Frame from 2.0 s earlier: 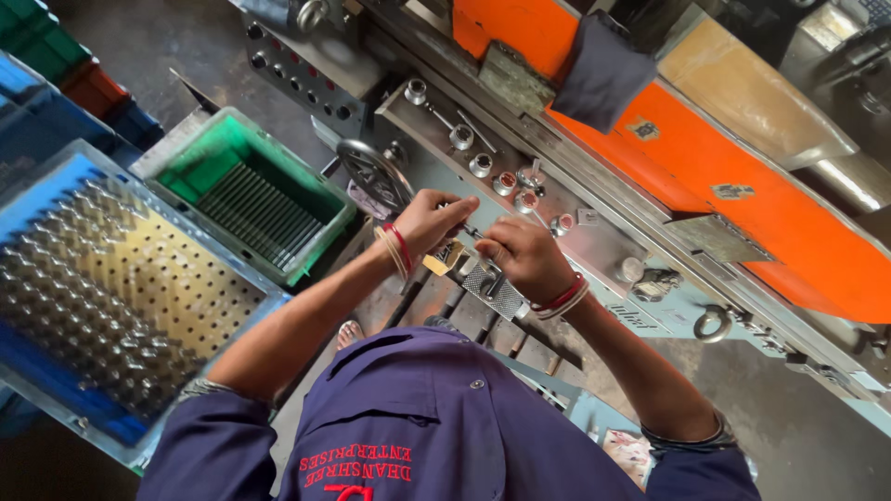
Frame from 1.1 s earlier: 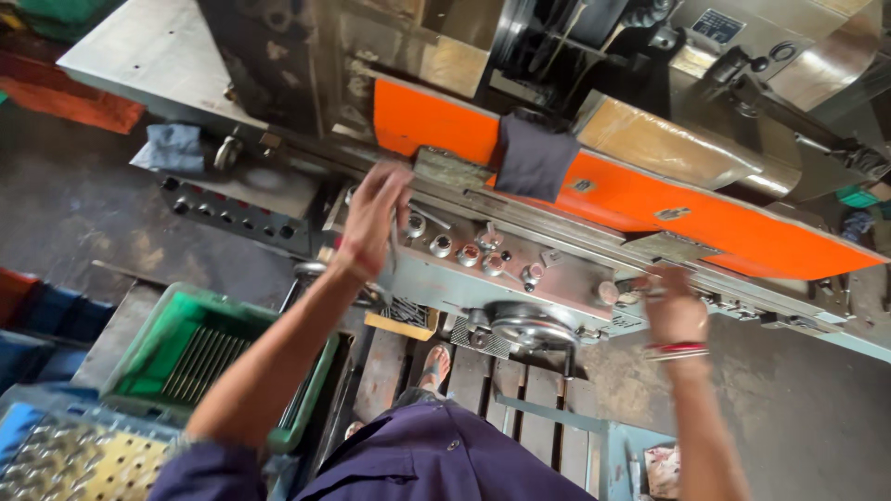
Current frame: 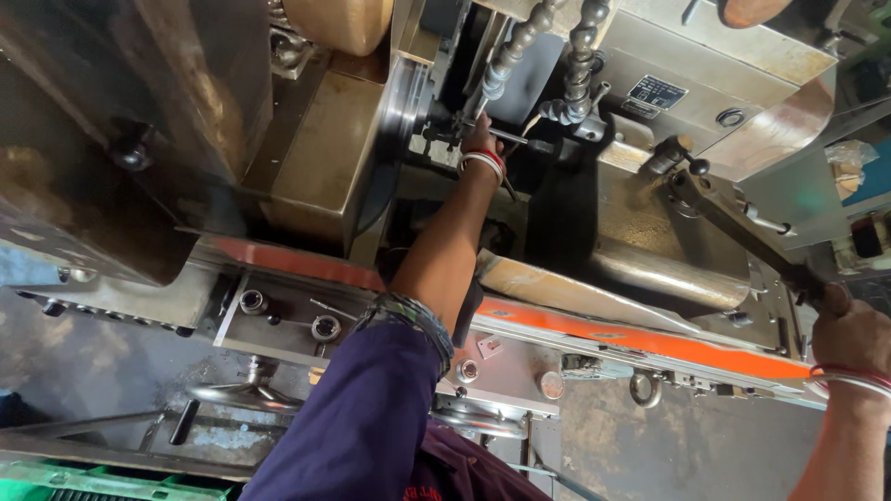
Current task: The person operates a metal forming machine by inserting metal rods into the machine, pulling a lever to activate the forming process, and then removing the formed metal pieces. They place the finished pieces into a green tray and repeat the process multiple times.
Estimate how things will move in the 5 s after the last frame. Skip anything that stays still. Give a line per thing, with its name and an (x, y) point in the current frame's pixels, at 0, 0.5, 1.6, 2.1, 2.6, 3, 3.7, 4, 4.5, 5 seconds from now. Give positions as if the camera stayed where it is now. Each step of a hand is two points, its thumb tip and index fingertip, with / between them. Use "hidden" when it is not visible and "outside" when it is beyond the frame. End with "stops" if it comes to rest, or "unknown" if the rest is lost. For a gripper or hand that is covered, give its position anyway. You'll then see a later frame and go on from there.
steel rod: (503, 178) (499, 180) (492, 133) (495, 132) (492, 138) (492, 138) hidden hidden hidden hidden
steel rod: (501, 134) (501, 136) (474, 141) (475, 139) hidden hidden (28, 488) outside outside outside
small metal pin: hidden hidden hidden hidden hidden hidden (57, 483) outside outside outside
left hand: (481, 100)/(495, 113) (465, 93)/(472, 103) (465, 109)/(463, 106) (462, 107)/(467, 107) (483, 119)/(496, 112) (343, 210)/(320, 181) (18, 463)/(47, 477) outside outside outside
right hand: (837, 298)/(838, 321) (821, 312)/(826, 337) (842, 284)/(847, 294) (837, 319)/(856, 340) unknown

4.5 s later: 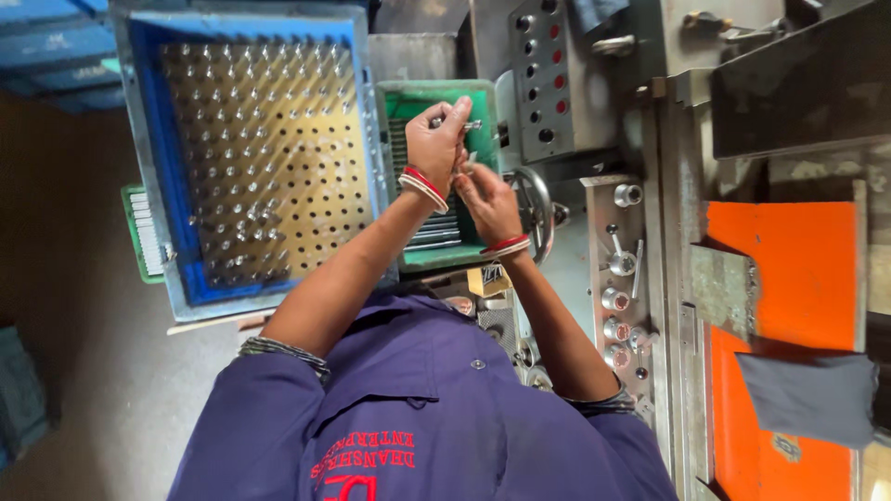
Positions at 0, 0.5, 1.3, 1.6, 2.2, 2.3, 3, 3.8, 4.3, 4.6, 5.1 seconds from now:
steel rod: (454, 124) (261, 125) (258, 155) (269, 153) (283, 155) (289, 160) hidden hidden hidden hidden hidden
steel rod: hidden hidden hidden hidden hidden hidden hidden (486, 229) (489, 228) (495, 251) (503, 250)
small metal pin: (468, 161) (427, 201) (428, 215) (433, 217) (441, 204) (447, 200) (483, 195) (505, 239) (521, 274) (505, 277) (507, 323)
left hand: (464, 97)/(458, 127) (244, 107)/(252, 134) (243, 138)/(247, 164) (258, 136)/(263, 156) (279, 135)/(286, 153) (295, 140)/(293, 158) (309, 95)/(288, 92) (480, 171)/(485, 186) (522, 237)/(509, 225) (517, 235)/(496, 255) (531, 249)/(514, 266)
right hand: (468, 176)/(468, 172) (431, 211)/(433, 208) (426, 224)/(422, 220) (443, 224)/(426, 220) (439, 205)/(436, 203) (445, 201)/(443, 198) (473, 208)/(476, 213) (494, 261)/(499, 273) (506, 290)/(500, 295) (503, 294)/(511, 282) (500, 304)/(494, 342)

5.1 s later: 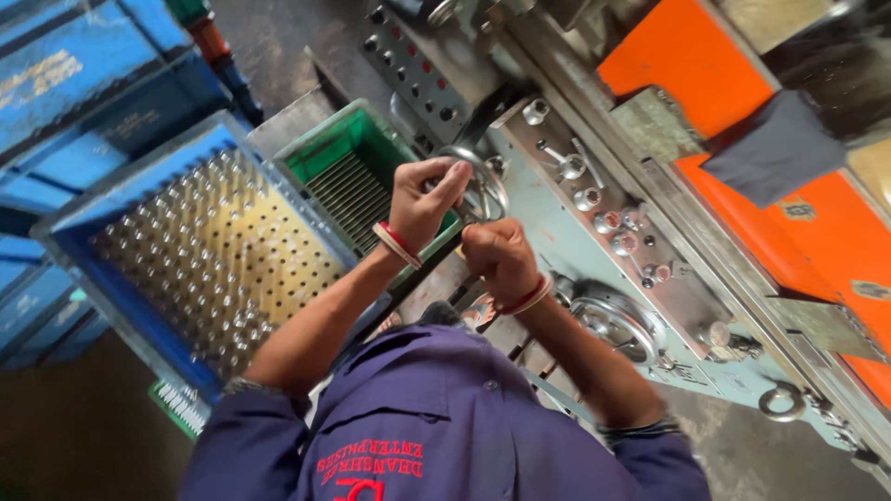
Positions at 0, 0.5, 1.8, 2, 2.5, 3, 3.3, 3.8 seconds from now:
steel rod: (445, 186) (376, 239) (799, 129) (794, 137) (794, 131) (839, 124) (831, 121) (832, 121)
small metal pin: (506, 255) (533, 286) hidden hidden hidden hidden hidden hidden
left hand: (465, 169)/(465, 195) (375, 180)/(374, 184) outside/(886, 73) (862, 103)/(855, 100) (885, 87)/(873, 94) outside/(879, 64) outside/(876, 61) outside/(884, 51)
right hand: (473, 229)/(493, 265) (539, 299)/(544, 316) outside outside outside outside outside outside

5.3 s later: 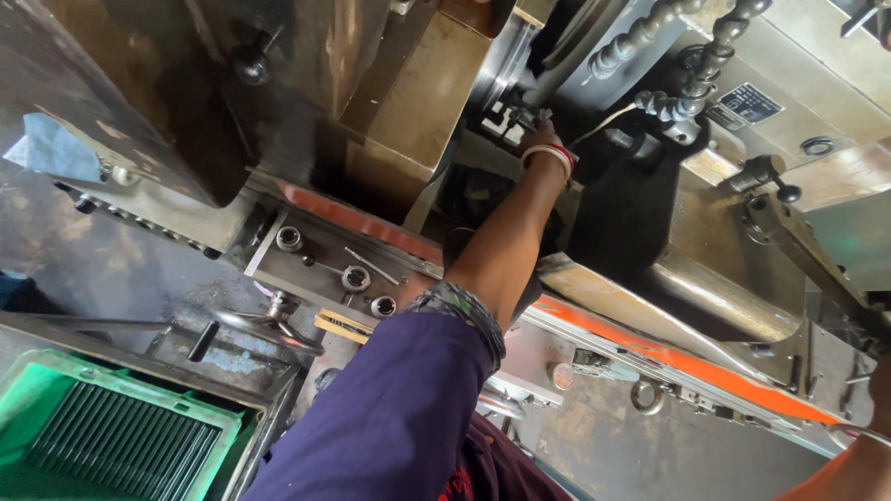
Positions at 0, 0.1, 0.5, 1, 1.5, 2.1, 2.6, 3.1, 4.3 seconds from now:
steel rod: (526, 120) (531, 118) (542, 117) (544, 115) (551, 123) (123, 382) outside outside outside
steel rod: (562, 157) (559, 136) (576, 119) (576, 117) (579, 115) (523, 162) hidden hidden hidden
small metal pin: hidden hidden hidden hidden hidden hidden (180, 344) (38, 416) hidden
left hand: (552, 98)/(555, 120) (549, 83)/(557, 104) (548, 86)/(541, 79) (546, 78)/(546, 75) (545, 83)/(547, 79) (469, 180)/(445, 151) (87, 321)/(106, 341) (17, 386)/(41, 406) outside

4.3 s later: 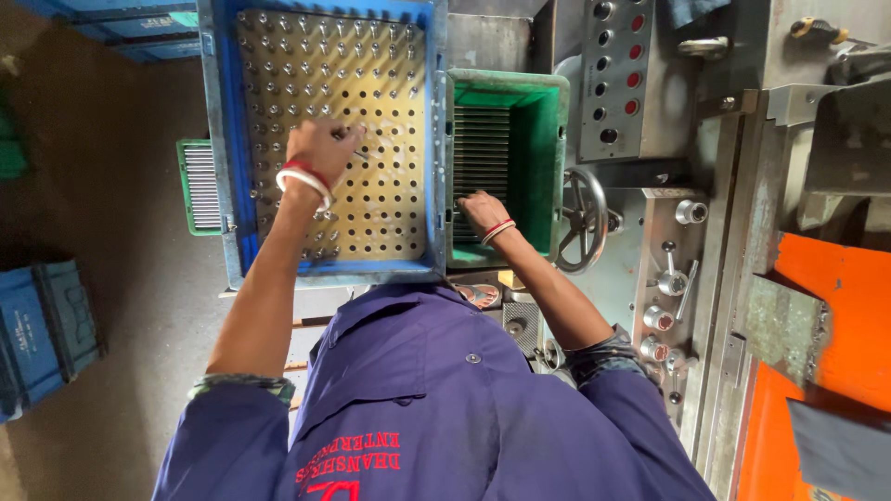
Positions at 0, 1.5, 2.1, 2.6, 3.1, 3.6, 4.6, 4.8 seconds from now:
steel rod: hidden (523, 235) (543, 251) (564, 253) (447, 213) (499, 272) (463, 229) (498, 236)
small metal pin: hidden hidden (556, 277) (555, 338) (555, 379) (554, 410) (548, 380) (538, 388)
left hand: (366, 126)/(348, 134) (539, 171)/(545, 184) (565, 236)/(551, 247) (594, 262)/(578, 272) (478, 158)/(481, 150) (540, 240)/(542, 233) (496, 187)/(498, 177) (538, 197)/(541, 187)
right hand: (463, 205)/(459, 205) (513, 264)/(531, 259) (555, 295)/(562, 284) (555, 306)/(544, 331) (580, 400)/(559, 415) (553, 419)/(531, 427) (550, 386)/(535, 383) (542, 397)/(541, 404)

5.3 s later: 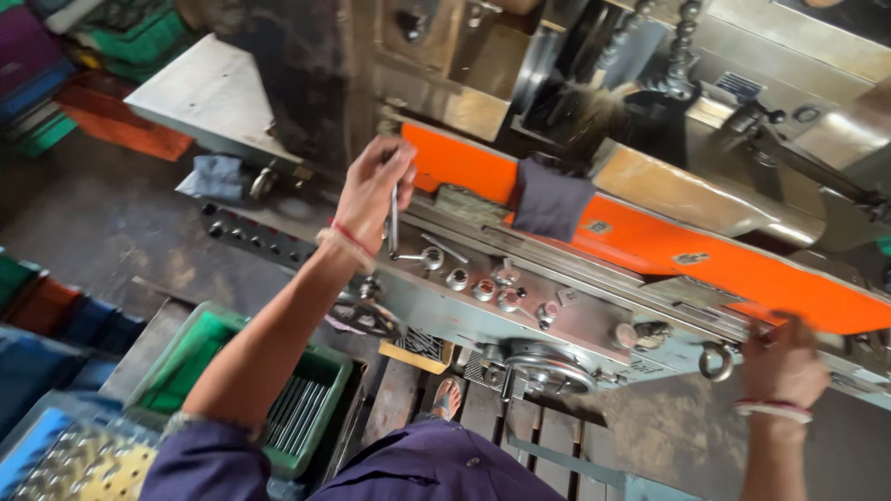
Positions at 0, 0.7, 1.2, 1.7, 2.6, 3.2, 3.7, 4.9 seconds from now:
steel rod: hidden hidden hidden (606, 92) (604, 94) (601, 95) (565, 108) (575, 102)
steel rod: (394, 220) (576, 153) (593, 147) (599, 139) (601, 139) (603, 137) hidden (598, 96)
long dark machine lever: (814, 167) (823, 172) (821, 171) (821, 176) (823, 178) (813, 173) (834, 174) (831, 175)
left hand: (408, 154)/(411, 153) (604, 74)/(600, 75) (615, 78)/(613, 89) (605, 68)/(608, 77) (599, 68)/(600, 86) (576, 61)/(582, 64) (583, 89)/(586, 99) (575, 71)/(572, 75)
right hand: (757, 326)/(772, 328) outside outside outside outside outside outside outside

